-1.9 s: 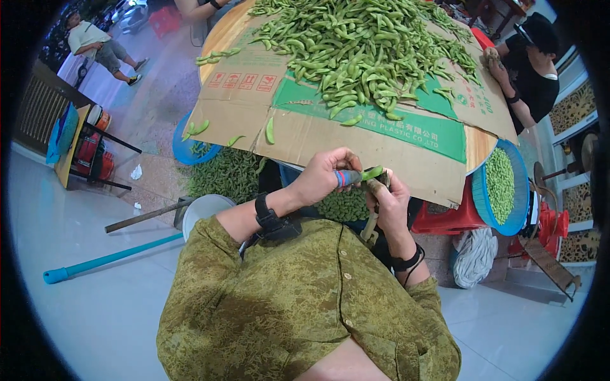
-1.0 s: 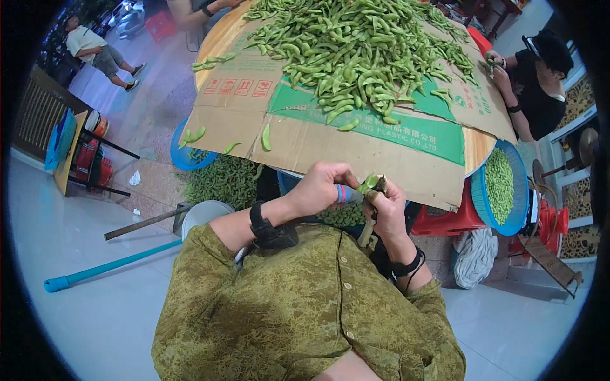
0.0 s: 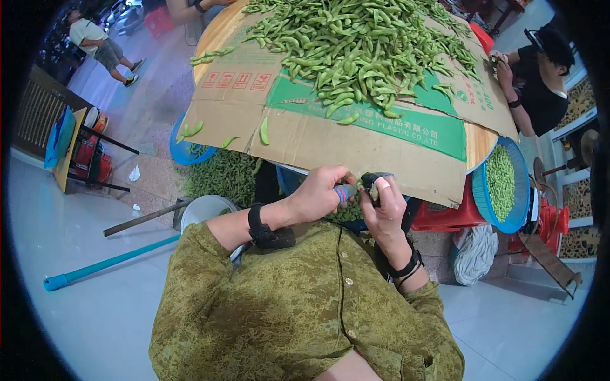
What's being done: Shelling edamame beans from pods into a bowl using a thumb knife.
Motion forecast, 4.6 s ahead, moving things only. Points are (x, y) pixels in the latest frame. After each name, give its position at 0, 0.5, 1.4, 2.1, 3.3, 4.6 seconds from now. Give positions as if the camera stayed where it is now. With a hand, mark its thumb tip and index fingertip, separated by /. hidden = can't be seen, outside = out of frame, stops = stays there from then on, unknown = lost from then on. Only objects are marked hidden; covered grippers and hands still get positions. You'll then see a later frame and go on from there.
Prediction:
green edamame pod: (349, 119) (349, 119) (355, 125) (369, 173) (369, 180) (366, 191)
left hand: (352, 190)/(356, 188) (342, 199)/(350, 192) (350, 126)/(347, 119) (357, 179)/(362, 175) (359, 184)/(359, 182) (353, 198)/(356, 192)
right hand: (365, 194)/(371, 181) (361, 195)/(367, 183) (372, 187)/(364, 186) (377, 186)/(366, 166) (375, 186)/(364, 168) (372, 192)/(373, 180)

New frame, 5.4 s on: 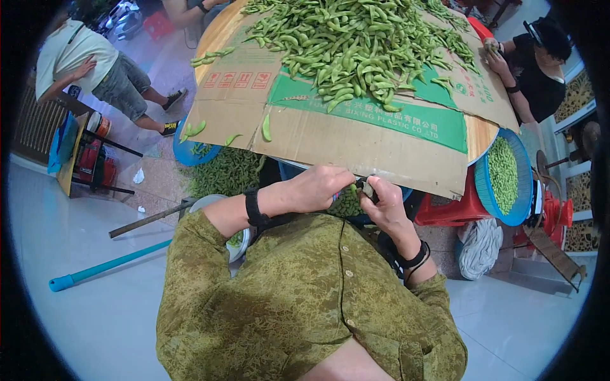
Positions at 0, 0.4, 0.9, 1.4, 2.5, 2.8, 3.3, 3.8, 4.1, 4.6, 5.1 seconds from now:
small knife with cream handle: hidden (379, 222) hidden hidden (370, 222) (369, 225) (373, 227) (382, 234) (380, 236) (372, 225) hidden
green edamame pod: (338, 101) (338, 101) (338, 101) (338, 101) (363, 153) (367, 156) (368, 161) (363, 166) (363, 163) (367, 162) (365, 174)
left hand: (337, 190)/(349, 183) (342, 191)/(355, 181) (347, 181)/(354, 172) (270, 176)/(274, 172) (351, 159)/(353, 163) (353, 163)/(357, 165) (352, 161)/(357, 162) (352, 175)/(360, 161) (352, 172)/(359, 162) (354, 165)/(359, 174) (355, 178)/(360, 188)
right hand: (363, 195)/(367, 184) (365, 192)/(366, 188) (362, 187)/(365, 177) (366, 199)/(374, 192) (373, 169)/(361, 158) (375, 171)/(362, 152) (376, 171)/(362, 156) (380, 172)/(364, 159) (377, 172)/(359, 157) (371, 172)/(364, 163) (367, 182)/(373, 169)

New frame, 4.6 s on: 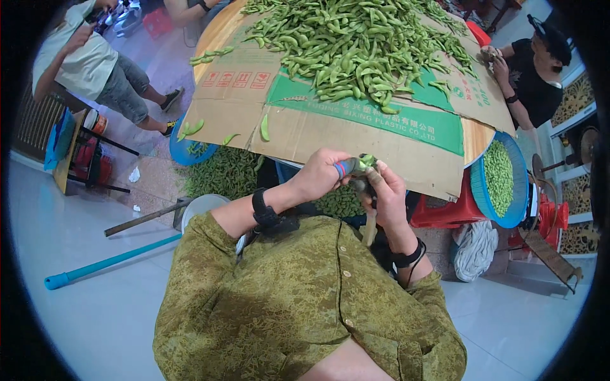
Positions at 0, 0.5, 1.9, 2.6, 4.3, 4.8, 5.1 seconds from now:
small knife with cream handle: (370, 226) hidden (371, 229) (388, 224) (366, 225) (370, 225) (379, 233)
green edamame pod: (365, 163) (363, 175) (361, 186) (383, 180) hidden hidden hidden
left hand: (352, 166)/(357, 175) (353, 179)/(358, 189) (353, 204)/(366, 181) (331, 197)/(345, 185) (356, 163)/(359, 164) (357, 165)/(358, 157) (359, 169)/(364, 174)
right hand: (369, 173)/(362, 164) (365, 183)/(371, 170) (364, 186)/(362, 180) (384, 180)/(385, 173) (377, 171)/(365, 151) (380, 166)/(367, 153) (384, 169)/(368, 158)

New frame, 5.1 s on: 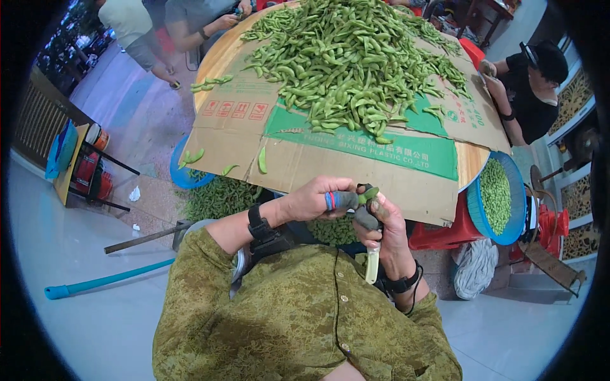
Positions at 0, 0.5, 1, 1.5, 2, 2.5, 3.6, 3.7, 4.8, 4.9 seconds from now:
small knife with cream handle: (373, 261) (373, 258) (370, 257) hidden hidden hidden (367, 244) (367, 243) (364, 254) (365, 255)
green edamame pod: (368, 194) (360, 191) (360, 190) (364, 196) (352, 211) (351, 212) hidden hidden hidden hidden
left hand: (352, 200)/(358, 204) (339, 204)/(354, 188) (348, 192)/(352, 198) (349, 201)/(357, 205) (338, 225)/(348, 221) (338, 220)/(346, 215) (326, 127)/(329, 119) (326, 128)/(330, 121) (359, 191)/(362, 193) (358, 195)/(361, 195)
right hand: (377, 201)/(361, 189) (371, 197)/(357, 185) (370, 199)/(357, 190) (364, 202)/(372, 181) (362, 213)/(366, 198) (355, 219)/(358, 204) (374, 195)/(366, 182) (374, 194)/(366, 181) (376, 202)/(367, 180) (375, 203)/(366, 181)

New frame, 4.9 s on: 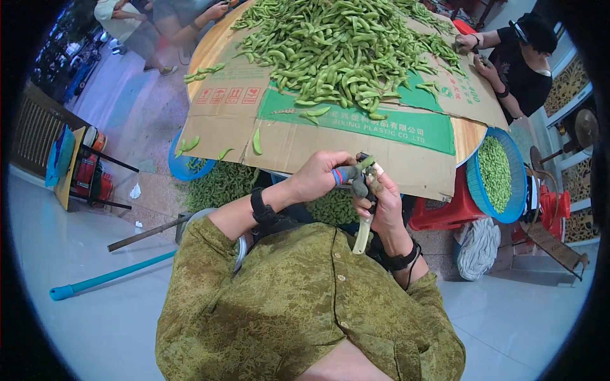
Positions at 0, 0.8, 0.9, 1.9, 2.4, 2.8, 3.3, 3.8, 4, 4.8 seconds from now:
small knife with cream handle: (363, 232) (375, 234) (375, 236) hidden hidden hidden hidden (364, 232) stops
green edamame pod: (366, 163) (364, 165) (364, 166) (359, 180) (296, 204) hidden hidden hidden hidden hidden
green edamame pod: (319, 112) (319, 112) (319, 112) (319, 112) (319, 112) (319, 112) (333, 115) (360, 164) (361, 165) (357, 171)
left hand: (354, 171)/(357, 172) (354, 172)/(358, 164) (347, 175)/(359, 161) (341, 193)/(345, 186) (273, 214)/(275, 208) (296, 153)/(295, 149) (327, 117)/(324, 111) (349, 172)/(353, 170) (350, 173)/(353, 172) (343, 180)/(351, 168)
right hand: (371, 178)/(361, 157) (377, 174)/(362, 157) (375, 176)/(361, 160) (360, 186)/(368, 165) (393, 148)/(400, 138) (374, 164)/(377, 153) (355, 191)/(359, 181) (366, 179)/(354, 160) (365, 183)/(354, 161) (365, 179)/(356, 176)

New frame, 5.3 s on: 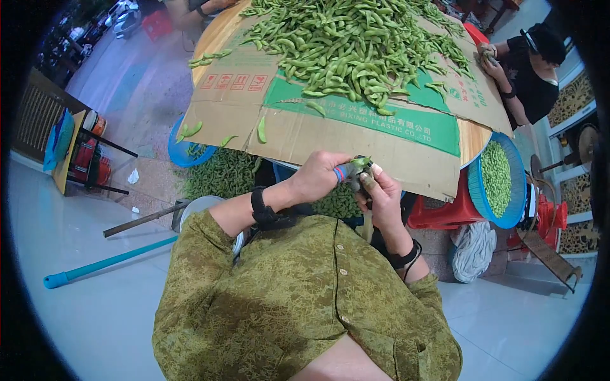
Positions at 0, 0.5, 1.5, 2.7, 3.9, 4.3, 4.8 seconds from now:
green edamame pod: (360, 162) (353, 181) hidden hidden hidden hidden hidden
green edamame pod: (316, 108) (316, 108) (338, 112) (363, 161) (363, 170) hidden hidden
green edamame pod: (313, 93) (313, 93) (313, 93) (313, 93) (313, 93) (313, 93) (329, 119)
left hand: (351, 173)/(358, 167) (336, 192)/(343, 184) (328, 107)/(327, 102) (355, 168)/(356, 166) (351, 168)/(354, 172) (300, 124)/(301, 121) (316, 120)/(316, 116)
right hand: (364, 177)/(356, 168) (358, 185)/(363, 169) (367, 173)/(358, 161) (366, 173)/(357, 154) (359, 180)/(363, 166) (352, 190)/(354, 176) (366, 174)/(357, 158)

